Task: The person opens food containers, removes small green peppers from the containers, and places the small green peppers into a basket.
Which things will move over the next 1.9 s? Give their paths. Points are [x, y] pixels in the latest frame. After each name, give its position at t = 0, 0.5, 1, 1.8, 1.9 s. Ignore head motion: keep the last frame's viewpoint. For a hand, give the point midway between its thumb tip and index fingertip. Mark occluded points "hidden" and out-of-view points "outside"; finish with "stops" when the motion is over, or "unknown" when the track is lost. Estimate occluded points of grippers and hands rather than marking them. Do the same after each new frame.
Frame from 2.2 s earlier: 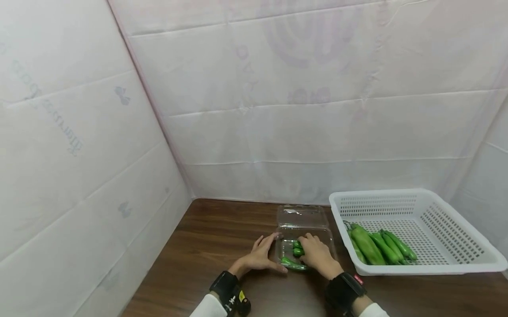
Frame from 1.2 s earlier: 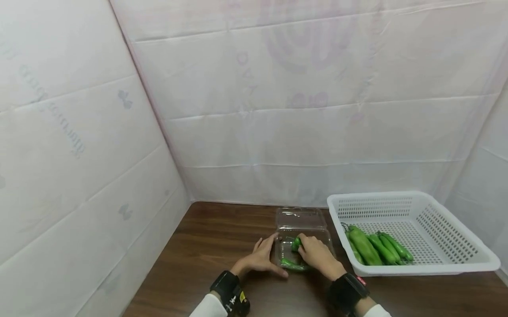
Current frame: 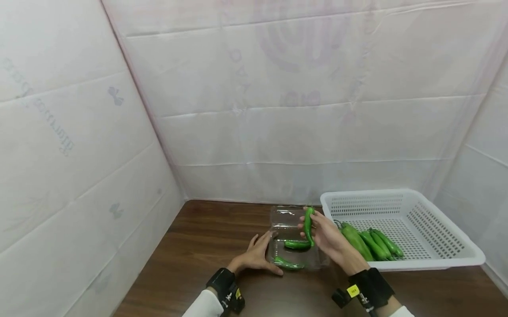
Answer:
green pepper with bent tip and thin stem: [308, 225] [315, 221] [317, 215] [348, 202] [356, 198]
right hand: [300, 212] [308, 208] [311, 205] [343, 196] [348, 194]

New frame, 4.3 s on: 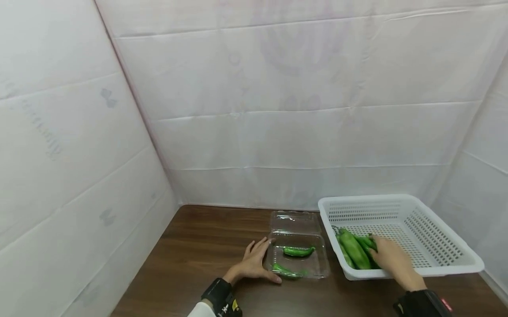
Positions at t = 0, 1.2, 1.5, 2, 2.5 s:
small bright green pepper: [289, 272] [280, 268] [283, 263] [310, 228] [326, 225]

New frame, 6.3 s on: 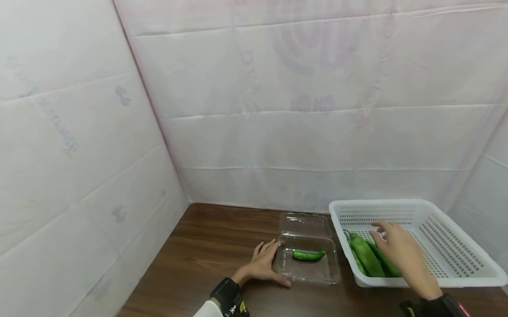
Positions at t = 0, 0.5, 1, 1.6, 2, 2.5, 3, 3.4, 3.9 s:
small dark green pepper: [309, 255] [309, 255] [302, 258] [305, 244] [325, 238] [331, 242] [331, 246] [343, 239] [359, 242]
right hand: [365, 229] [297, 239] [293, 261] [297, 245] [315, 238] [320, 236] [323, 231] [332, 224] [353, 222]

